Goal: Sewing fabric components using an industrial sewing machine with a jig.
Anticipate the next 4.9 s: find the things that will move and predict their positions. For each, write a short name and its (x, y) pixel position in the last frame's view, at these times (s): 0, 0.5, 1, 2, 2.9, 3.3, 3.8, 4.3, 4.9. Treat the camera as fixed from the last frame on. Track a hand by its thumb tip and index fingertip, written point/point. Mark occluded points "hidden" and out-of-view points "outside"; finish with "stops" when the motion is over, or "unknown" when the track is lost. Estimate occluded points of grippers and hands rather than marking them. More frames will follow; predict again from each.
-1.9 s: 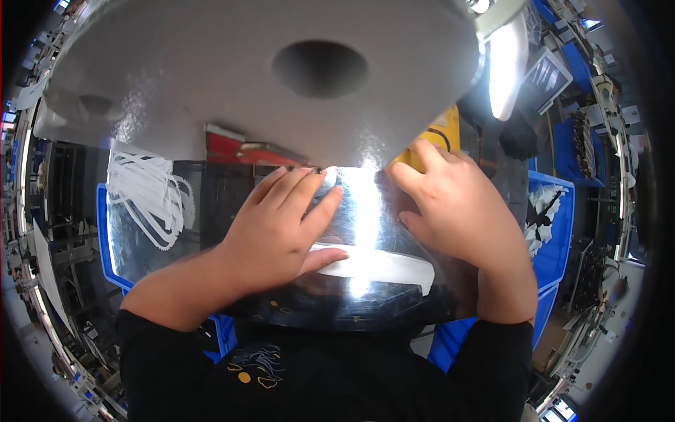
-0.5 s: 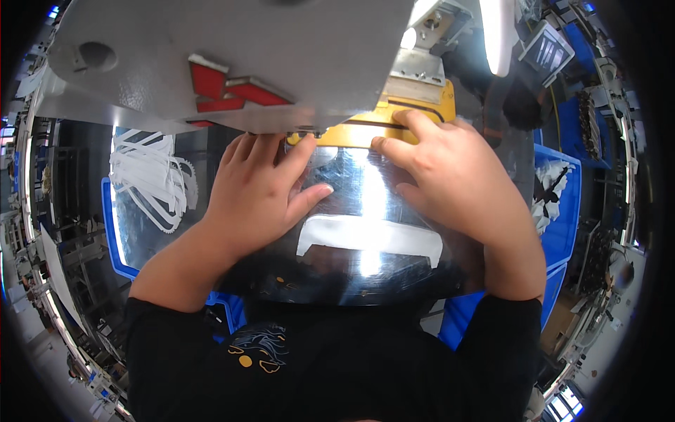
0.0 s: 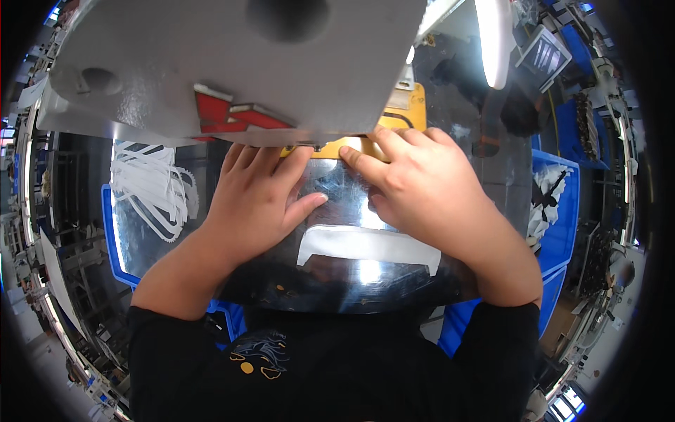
yellow sewing jig: (346, 143) (325, 152) (283, 151) hidden (253, 150) (262, 158) (292, 159) (295, 155) (364, 155)
left hand: (316, 198)/(306, 148) (308, 201)/(298, 154) (311, 200)/(301, 155) (303, 197)/(294, 137) (309, 213)/(298, 155) (317, 231)/(305, 175) (332, 245)/(336, 178) (331, 238)/(334, 175) (331, 232)/(329, 180)
right hand: (387, 179)/(360, 155) (395, 179)/(371, 152) (371, 193)/(343, 154) (347, 207)/(329, 164) (350, 216)/(330, 179) (356, 226)/(336, 195) (368, 209)/(367, 183) (372, 205)/(364, 180) (416, 172)/(437, 172)

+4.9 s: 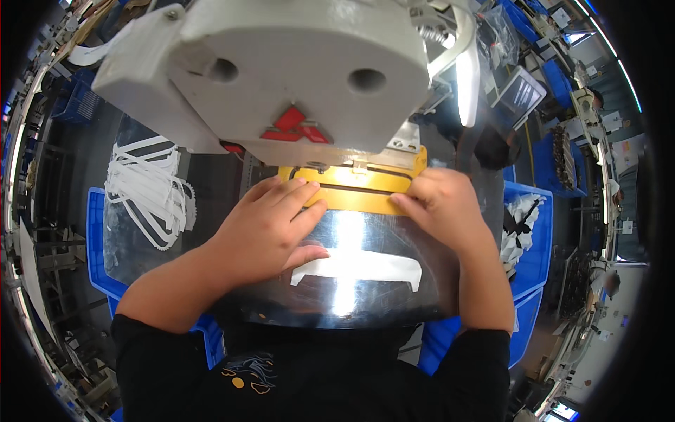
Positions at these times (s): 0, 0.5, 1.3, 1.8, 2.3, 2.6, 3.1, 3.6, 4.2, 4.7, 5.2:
yellow sewing jig: (352, 184) (376, 192) (374, 184) (375, 181) (373, 182) (376, 181) (376, 181) (381, 182) (380, 182) (380, 182) (380, 176)
dark plaid fabric piece: hidden (375, 182) (364, 180) (365, 179) (364, 179) (371, 179) (371, 179) (380, 181) (376, 183) (377, 180) (364, 214)
left hand: (319, 253)/(319, 204) (307, 252)/(311, 205) (314, 245)/(313, 202) (322, 240)/(314, 198) (322, 239)/(317, 198) (322, 239)/(317, 199) (322, 240)/(317, 199) (319, 240)/(314, 200) (311, 239)/(307, 201) (312, 237)/(306, 198) (283, 186)/(300, 179)
right hand: (397, 201)/(416, 201) (430, 174)/(437, 180) (384, 216)/(398, 209) (391, 218)/(405, 214) (389, 193)/(399, 180) (405, 192)/(415, 179) (392, 190)/(407, 170) (430, 202)/(442, 183) (414, 206)/(418, 182) (440, 187)/(439, 183) (421, 222)/(423, 217)

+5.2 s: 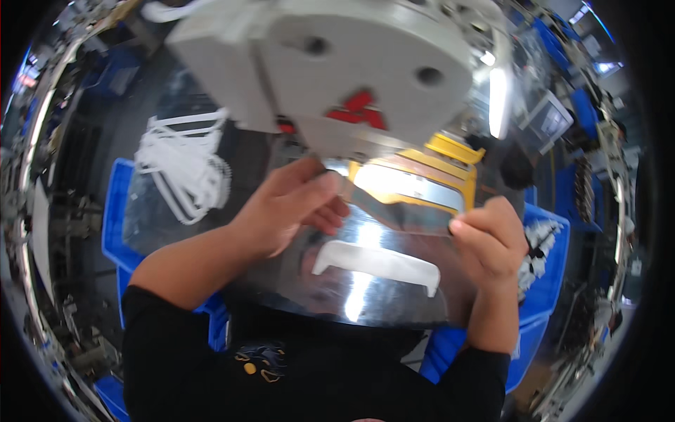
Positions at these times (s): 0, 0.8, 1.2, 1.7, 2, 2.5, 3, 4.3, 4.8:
dark plaid fabric piece: (399, 214) (310, 242) (104, 194) hidden hidden hidden hidden hidden hidden
thin white notched strip: hidden hidden hidden hidden hidden (263, 177) (367, 212) (415, 181) (415, 182)
left hand: (328, 176)/(341, 174) (269, 260)/(269, 258) (87, 211)/(89, 212) (230, 201)/(215, 187) (230, 194)/(215, 189) (271, 227)/(269, 234) (311, 241)/(308, 205) (339, 237)/(346, 189) (339, 236)/(347, 191)
right hand: (449, 230)/(453, 224) (418, 267)/(417, 273) (426, 236)/(428, 236) (411, 232)/(412, 232) (408, 234)/(410, 234) (386, 271)/(386, 241) (419, 224)/(418, 219) (451, 213)/(473, 199) (455, 214)/(475, 204)

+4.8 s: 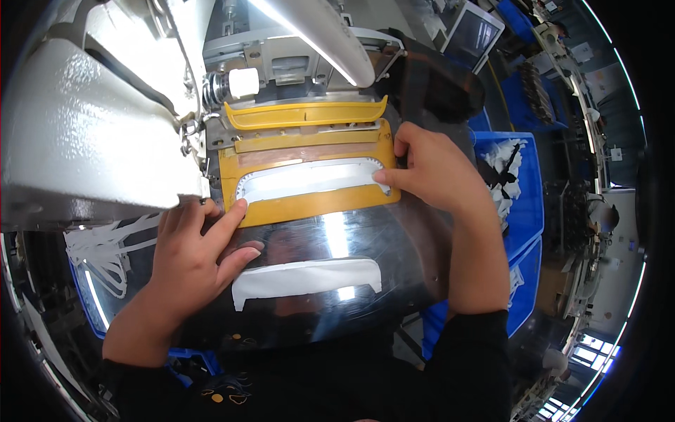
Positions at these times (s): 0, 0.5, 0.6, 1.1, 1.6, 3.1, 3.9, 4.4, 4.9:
thin white notched strip: (308, 165) (295, 166) (292, 167) (295, 167) (302, 169) hidden hidden hidden hidden
wide white fabric piece: (307, 277) (307, 277) (307, 277) (310, 276) (295, 270) (312, 176) (305, 178) (313, 175) (314, 177)
left hand: (251, 256)/(238, 207) (257, 250)/(243, 203) (256, 250)/(243, 204) (266, 285)/(251, 261) (269, 272)/(255, 264) (229, 218)/(236, 192) (233, 238)/(234, 208) (239, 238)/(243, 209) (239, 243)/(240, 224)
right hand: (379, 178)/(402, 155) (350, 199)/(336, 182) (341, 204)/(324, 188) (335, 205)/(327, 187) (310, 282)/(275, 251) (367, 170)/(381, 175) (367, 171)/(387, 174) (394, 192)/(393, 177) (415, 102)/(427, 95)

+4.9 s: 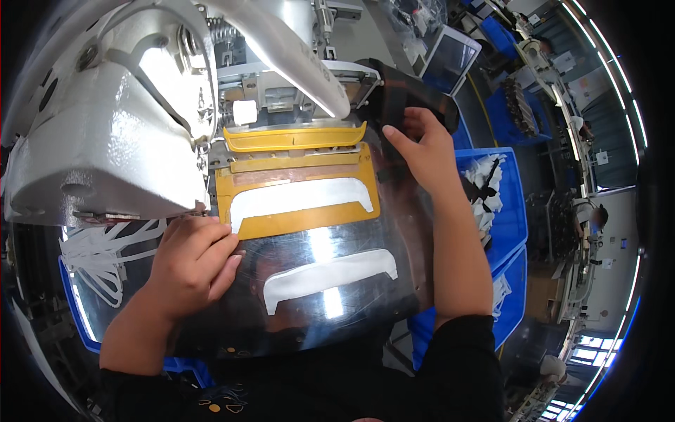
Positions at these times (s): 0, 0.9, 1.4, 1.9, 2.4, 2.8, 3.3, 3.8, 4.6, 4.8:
wide white fabric piece: (301, 196) (292, 196) (246, 225) (267, 212) hidden hidden hidden hidden hidden hidden
dark plaid fabric piece: (394, 105) (331, 248) (283, 196) (286, 194) (286, 196) (287, 198) (290, 196) (298, 196) stops
left hand: (232, 258)/(233, 240) (236, 249)/(233, 232) (235, 250)/(235, 224) (228, 232)/(240, 212) (234, 233)/(236, 224) (234, 247)/(239, 230) (231, 245)/(242, 225) (224, 250)/(230, 231) stops
right hand: (393, 125)/(405, 118) (351, 212)/(340, 209) (306, 189)/(302, 180) (304, 189)/(305, 178) (302, 191)/(303, 180) (304, 193)/(303, 181) (310, 191)/(314, 176) (352, 186)/(368, 192) (379, 213)/(383, 202) (383, 219)/(371, 205)

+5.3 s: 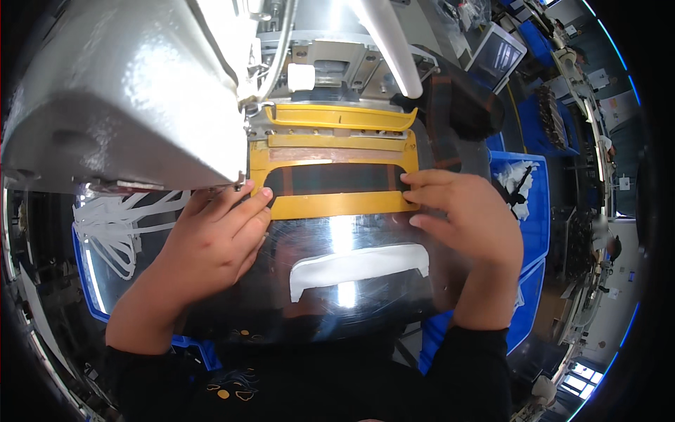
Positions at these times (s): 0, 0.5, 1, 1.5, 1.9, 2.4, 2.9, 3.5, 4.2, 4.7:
yellow sewing jig: (335, 175) (338, 185) (322, 186) (280, 192) (275, 194) (278, 197) (304, 182) (342, 155) (361, 158) (360, 162)
left hand: (255, 238)/(263, 215) (260, 246)/(274, 224) (275, 256)/(278, 225) (285, 274)/(278, 215) (287, 280)/(276, 214) (289, 282)/(281, 213) (296, 287)/(300, 221) (295, 280)/(297, 218) (277, 248)/(256, 190) (270, 241)/(246, 187)
right hand: (420, 211)/(411, 191) (432, 153)/(429, 144) (393, 221)/(381, 203) (361, 225)/(341, 209) (357, 228)/(338, 209) (357, 231)/(341, 210) (358, 231)/(354, 209) (369, 196)/(373, 175) (373, 186)/(373, 164) (372, 191)/(371, 170)

